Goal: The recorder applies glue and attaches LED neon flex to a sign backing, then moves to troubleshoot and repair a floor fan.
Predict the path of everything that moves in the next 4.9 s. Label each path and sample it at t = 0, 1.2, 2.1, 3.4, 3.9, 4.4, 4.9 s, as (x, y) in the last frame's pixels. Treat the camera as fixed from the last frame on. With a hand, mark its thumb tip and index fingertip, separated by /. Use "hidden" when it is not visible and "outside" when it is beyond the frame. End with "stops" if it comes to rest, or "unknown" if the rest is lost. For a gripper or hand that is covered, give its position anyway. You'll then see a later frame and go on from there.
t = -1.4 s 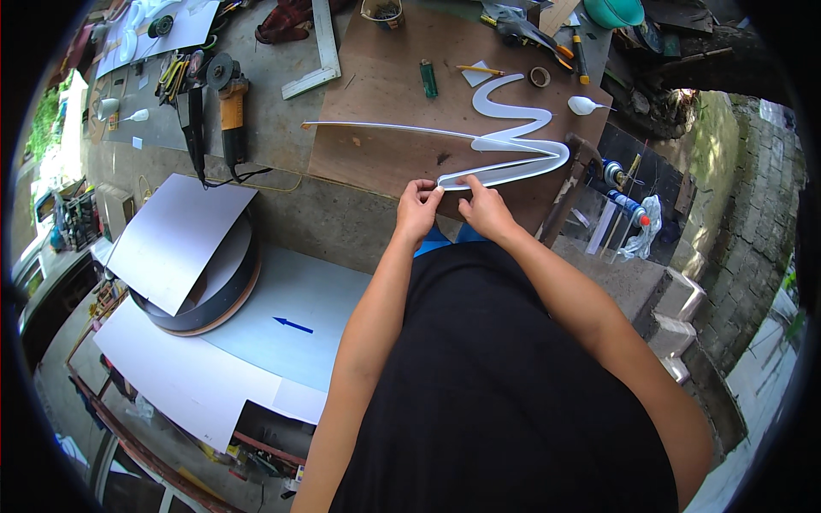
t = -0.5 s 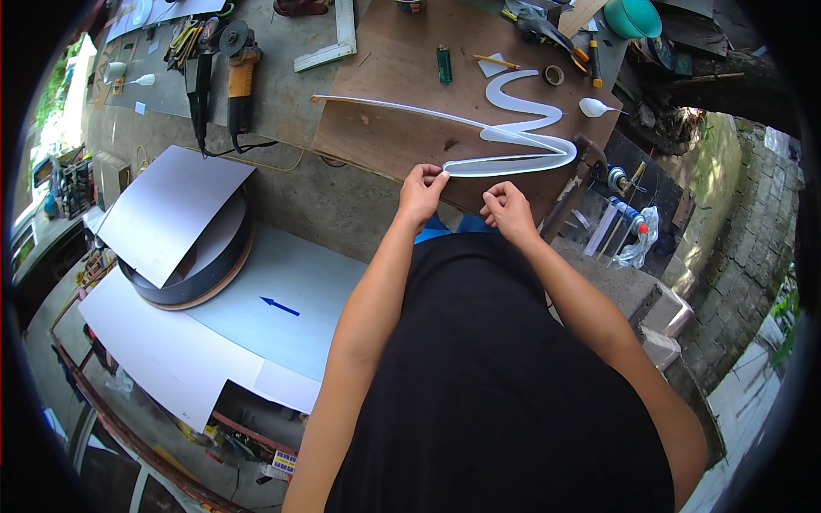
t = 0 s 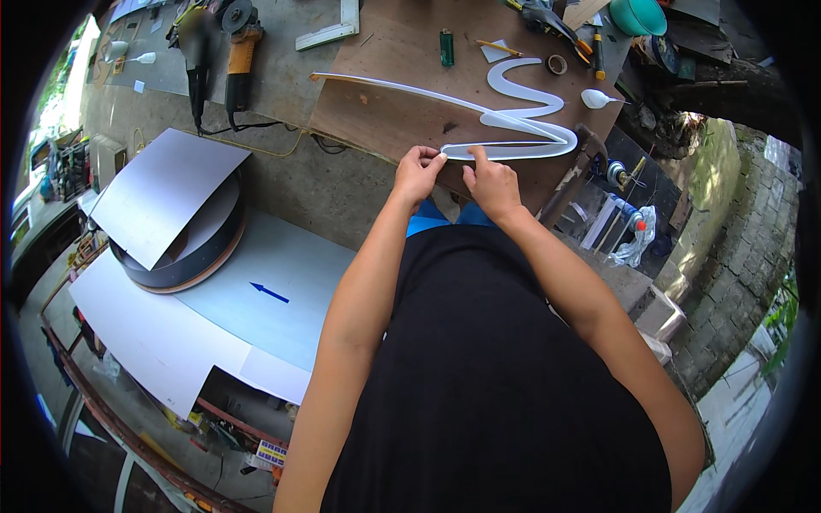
small white glue bottle with nozzle: (595, 99) (595, 99) (595, 99) (594, 99) (553, 144) (528, 150) (518, 148)
right hand: (468, 168)/(473, 152) (463, 174)/(457, 155) (467, 176)/(459, 158) (587, 103)/(601, 94) (558, 159)/(552, 137) (537, 155)/(529, 141) (531, 155)/(521, 139)

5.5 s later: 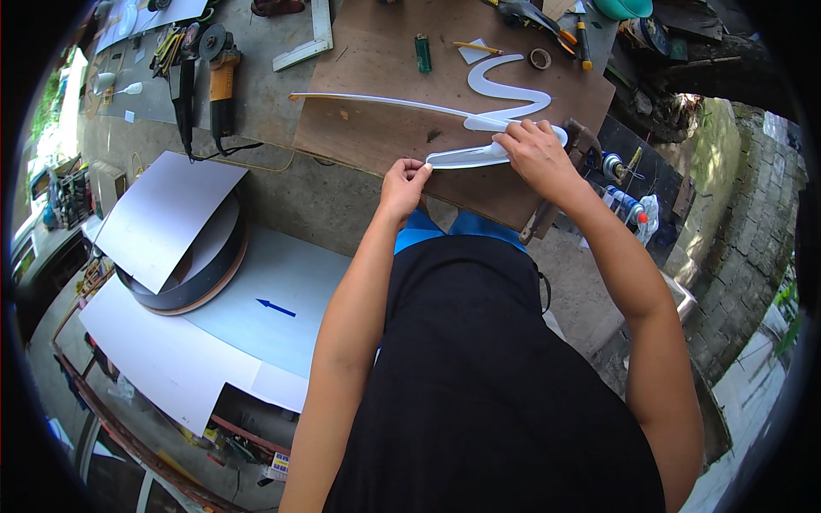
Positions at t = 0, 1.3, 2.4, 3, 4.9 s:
small white glue bottle with nozzle: (499, 150) (577, 88) (565, 87) stops
left hand: (430, 166)/(423, 165) (426, 165)/(421, 166) (433, 166)/(428, 168) (442, 163)/(438, 168) outside
right hand: (515, 151)/(502, 139) (574, 94)/(585, 79) (436, 167)/(439, 182) (448, 162)/(447, 174) (457, 150)/(458, 163)

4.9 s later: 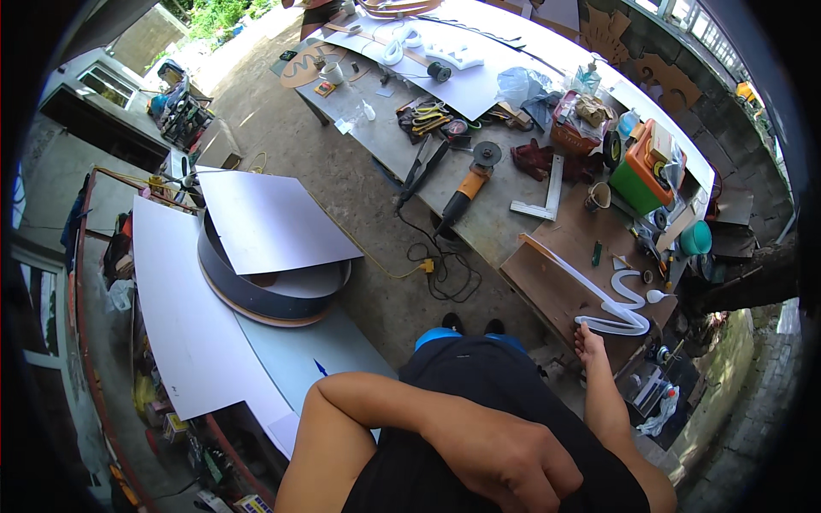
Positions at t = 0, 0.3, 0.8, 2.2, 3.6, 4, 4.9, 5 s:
left hand: outside (559, 512)/(571, 485) (631, 471)/(632, 472) (505, 339)/(502, 331) (420, 339)/(418, 340) (427, 332)/(425, 332) (423, 340)/(422, 339) unknown

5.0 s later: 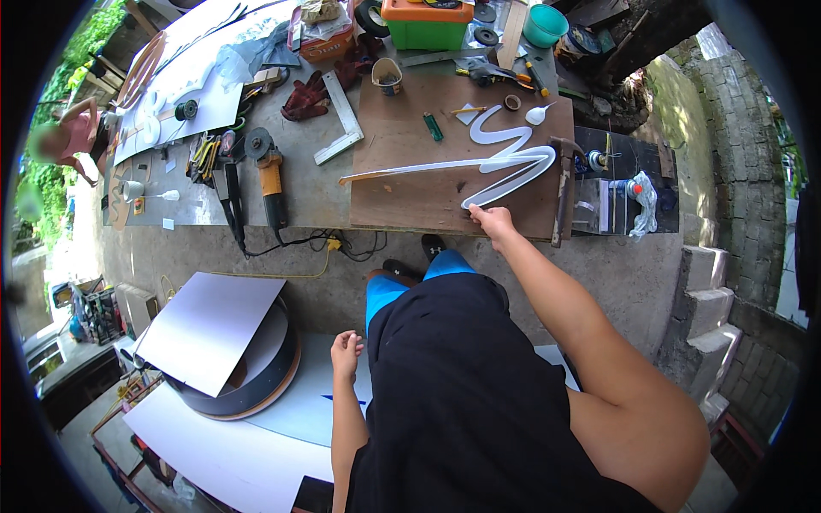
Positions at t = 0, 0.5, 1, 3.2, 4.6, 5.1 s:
right hand: (469, 207)/(472, 220) (468, 208)/(472, 218) (469, 207)/(472, 219) (473, 208)/(473, 219) (377, 291)/(384, 287) (316, 277)/(325, 270)

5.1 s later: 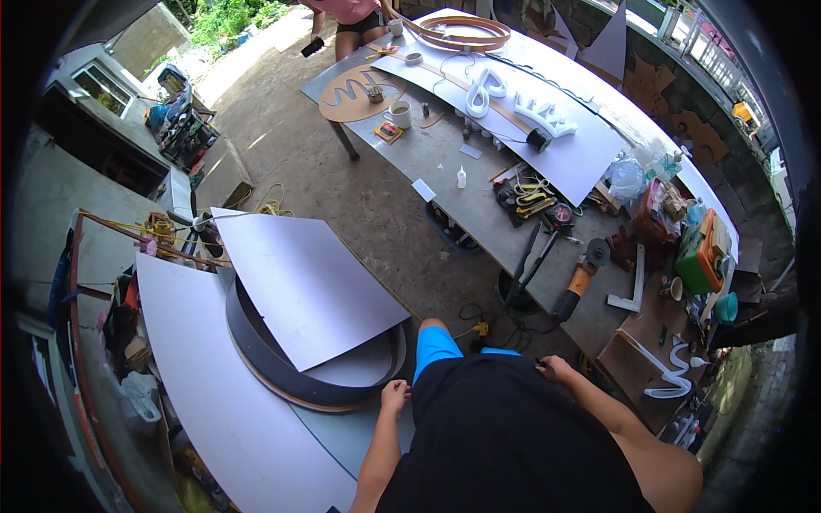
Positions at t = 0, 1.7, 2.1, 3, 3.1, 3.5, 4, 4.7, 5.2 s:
white textured coffee mug: (399, 114) (399, 114) (399, 114) (405, 114) (407, 108) (399, 77) (371, 55) (381, 55) (390, 41)

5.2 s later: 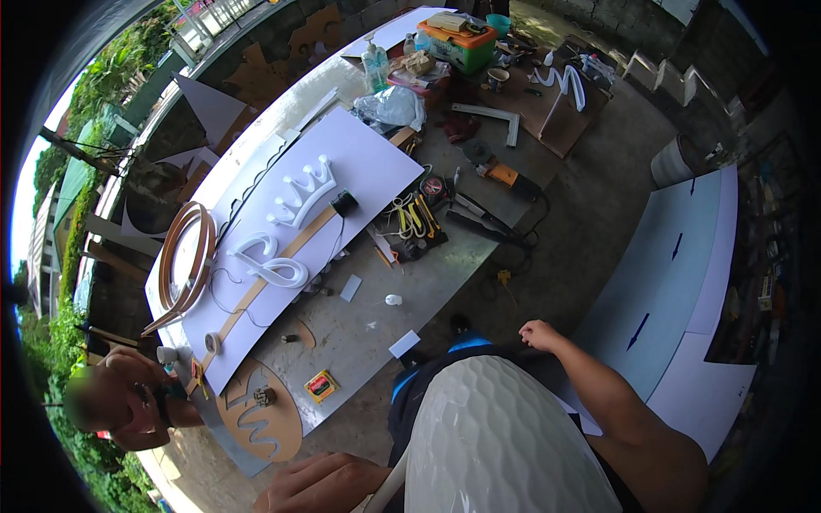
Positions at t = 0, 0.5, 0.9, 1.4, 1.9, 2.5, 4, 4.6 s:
white textured coffee mug: (507, 439) (501, 439) (485, 430) (479, 417) (473, 423) (438, 432) (345, 326) (341, 329)
left hand: outside outside outside outside outside/(353, 498) (395, 512)/(362, 480) (351, 337)/(359, 338) (392, 422)/(385, 425)

